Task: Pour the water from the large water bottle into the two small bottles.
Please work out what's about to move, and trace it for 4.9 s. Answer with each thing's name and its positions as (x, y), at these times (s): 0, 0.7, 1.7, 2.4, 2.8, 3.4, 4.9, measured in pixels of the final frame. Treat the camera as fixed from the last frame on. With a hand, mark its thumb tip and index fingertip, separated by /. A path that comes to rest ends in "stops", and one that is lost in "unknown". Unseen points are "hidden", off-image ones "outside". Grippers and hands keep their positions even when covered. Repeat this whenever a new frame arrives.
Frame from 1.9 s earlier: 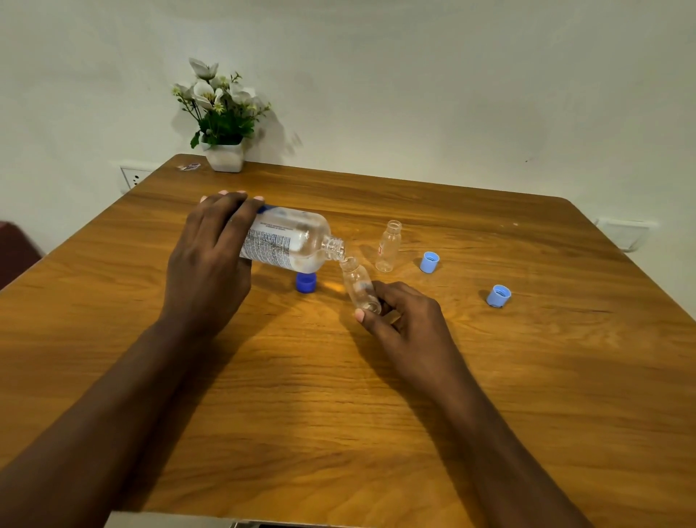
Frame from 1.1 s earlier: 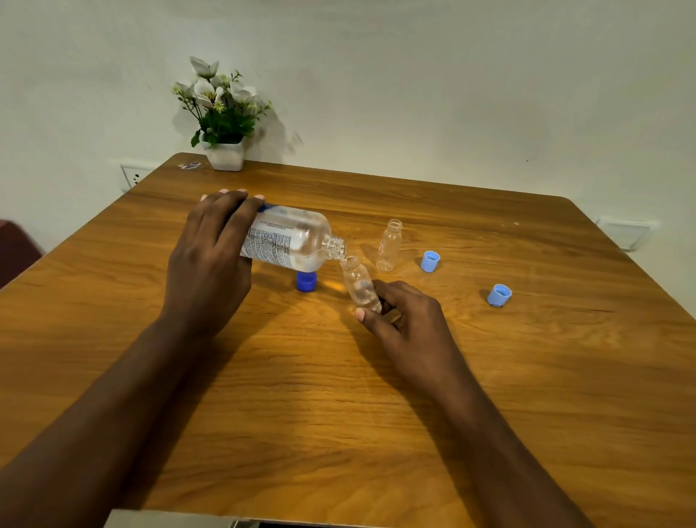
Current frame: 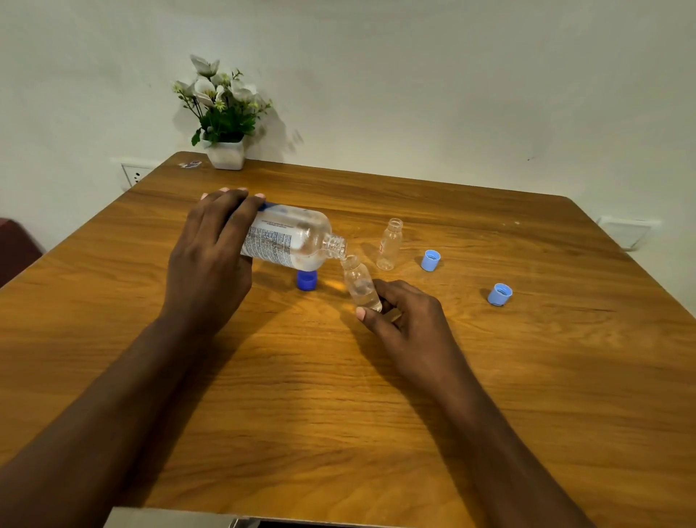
left hand: (238, 247)/(251, 193) (239, 244)/(249, 194) (237, 246)/(250, 194) (237, 246)/(250, 192) (238, 245)/(249, 193) (238, 245)/(249, 194) (284, 273)/(255, 214)

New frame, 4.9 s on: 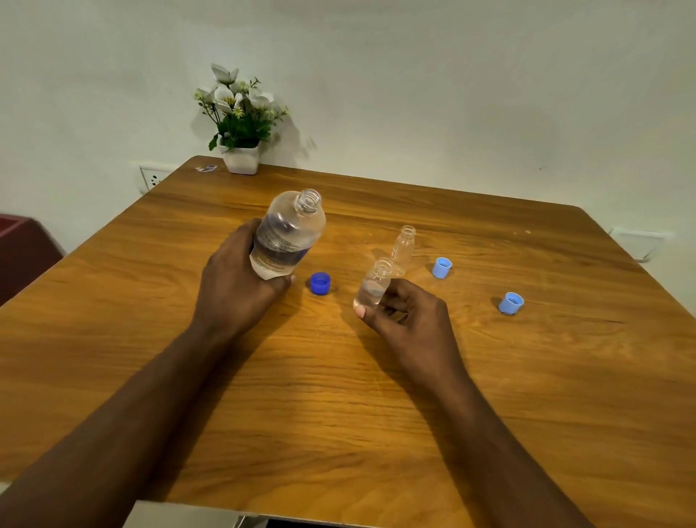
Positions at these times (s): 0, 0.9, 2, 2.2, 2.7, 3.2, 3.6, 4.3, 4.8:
large clear water bottle: (286, 235) (262, 231) (262, 232) (262, 232) (262, 232) (262, 232) (262, 232) (262, 227) (262, 226)
small clear bottle: (402, 250) (402, 250) (402, 250) (402, 250) (405, 254) (421, 302) (374, 316) (318, 292) (319, 289)
left hand: (298, 277)/(272, 219) (292, 279)/(223, 215) (287, 292)/(229, 234) (285, 289)/(227, 233) (285, 284)/(227, 231) (282, 282)/(224, 235) (282, 279)/(226, 233) (293, 269)/(243, 223) (289, 268)/(251, 222)
right hand: (359, 307)/(363, 285) (370, 302)/(373, 285) (409, 276)/(425, 257) (397, 268)/(423, 246) (394, 269)/(407, 252) (409, 317)/(421, 296) (366, 328)/(380, 300) (315, 311)/(328, 289) (314, 314)/(326, 286)

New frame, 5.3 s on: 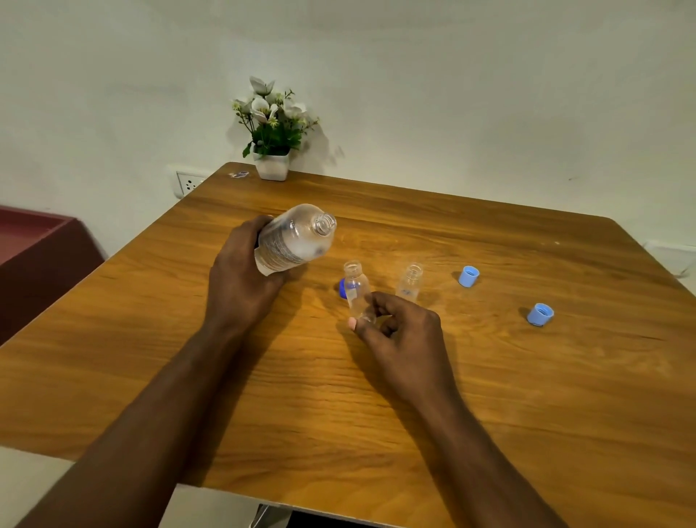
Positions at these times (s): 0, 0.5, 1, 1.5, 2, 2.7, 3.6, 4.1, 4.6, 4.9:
left hand: (303, 266)/(274, 218) (282, 269)/(279, 217) (275, 265)/(277, 216) (270, 262)/(274, 214) (265, 257)/(270, 209) (258, 251)/(267, 207) stops
right hand: (353, 317)/(358, 296) (353, 317)/(360, 293) (353, 317)/(357, 298) (353, 319)/(358, 304) (352, 321)/(357, 306) (351, 322)/(356, 303) (351, 322)/(356, 313) (353, 323)/(358, 315) (352, 323)/(357, 313) (351, 322)/(354, 307)

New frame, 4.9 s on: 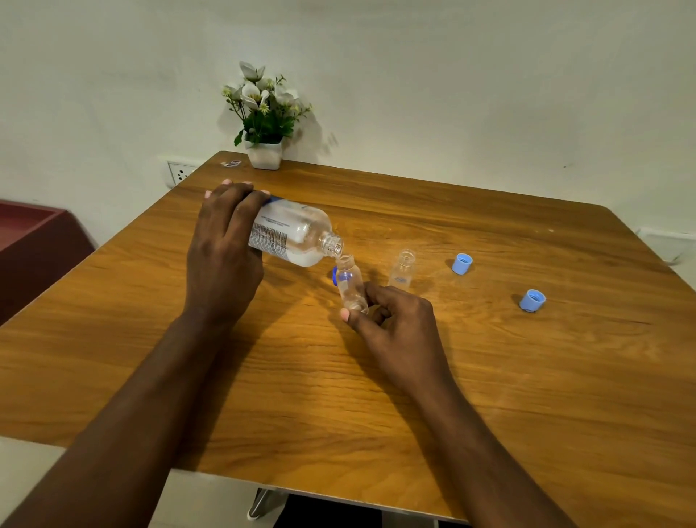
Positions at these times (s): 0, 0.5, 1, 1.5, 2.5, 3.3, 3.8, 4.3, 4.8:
right hand: (343, 309)/(346, 294) (344, 309)/(346, 298) (344, 309)/(347, 295) (344, 309)/(346, 290) (344, 309)/(345, 301) (344, 310)/(349, 307) stops

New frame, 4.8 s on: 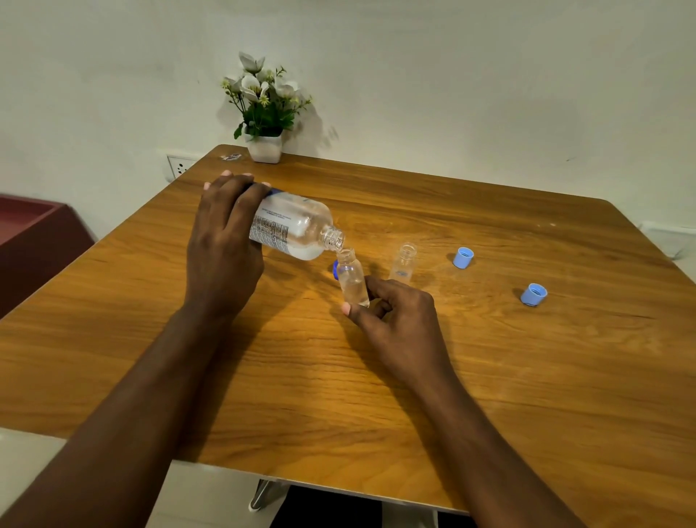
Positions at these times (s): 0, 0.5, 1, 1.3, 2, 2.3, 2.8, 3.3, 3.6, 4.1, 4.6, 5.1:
large clear water bottle: (281, 222) (281, 222) (281, 223) (280, 222) (281, 223) (281, 223) (281, 223) (281, 222) (281, 223) (282, 223) (295, 231) (275, 214)
left hand: (252, 227)/(257, 184) (250, 226)/(258, 184) (251, 225)/(259, 184) (250, 226)/(258, 184) (250, 227)/(258, 185) (250, 227)/(257, 184) (251, 227)/(258, 184) (251, 227)/(259, 184) (250, 226)/(259, 185) (253, 230)/(261, 185) (281, 254)/(277, 200) (301, 254)/(262, 204)
right hand: (345, 302)/(354, 302) (344, 301)/(352, 299) (343, 302)/(351, 303) (343, 303)/(352, 303) (344, 303)/(356, 307) (343, 303)/(353, 307) (343, 302)/(354, 308) (343, 303)/(352, 304) (344, 303)/(352, 302) (344, 303)/(350, 299) (345, 298)/(348, 277) (336, 303)/(350, 276)

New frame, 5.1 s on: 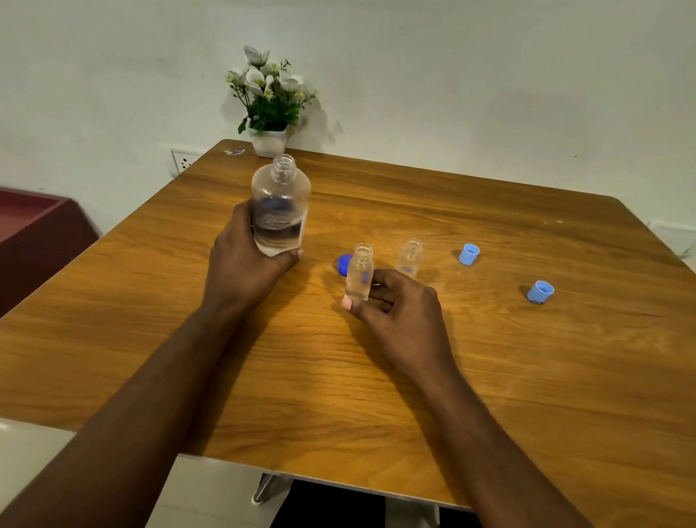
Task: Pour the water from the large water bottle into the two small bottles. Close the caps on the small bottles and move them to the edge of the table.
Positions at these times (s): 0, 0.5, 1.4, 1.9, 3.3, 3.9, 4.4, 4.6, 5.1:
small clear bottle: (360, 273) (361, 281) (483, 300) (502, 292) stops
light blue bottle cap: (539, 292) (539, 292) (539, 292) (539, 292) (542, 291) (538, 273) (530, 269) (530, 268) (518, 273)
left hand: (306, 249)/(267, 199) (299, 247)/(241, 189) (446, 328)/(449, 309) (478, 316)/(484, 280) (510, 320)/(492, 293) (508, 311)/(492, 299) (504, 317)/(495, 309) stops
right hand: (341, 298)/(356, 272) (344, 301)/(357, 277) (464, 318)/(471, 299) (487, 308)/(493, 293) (536, 289)/(551, 283) (534, 281)/(542, 258) (540, 279)/(516, 252) (541, 272)/(514, 249) (528, 271)/(503, 251)

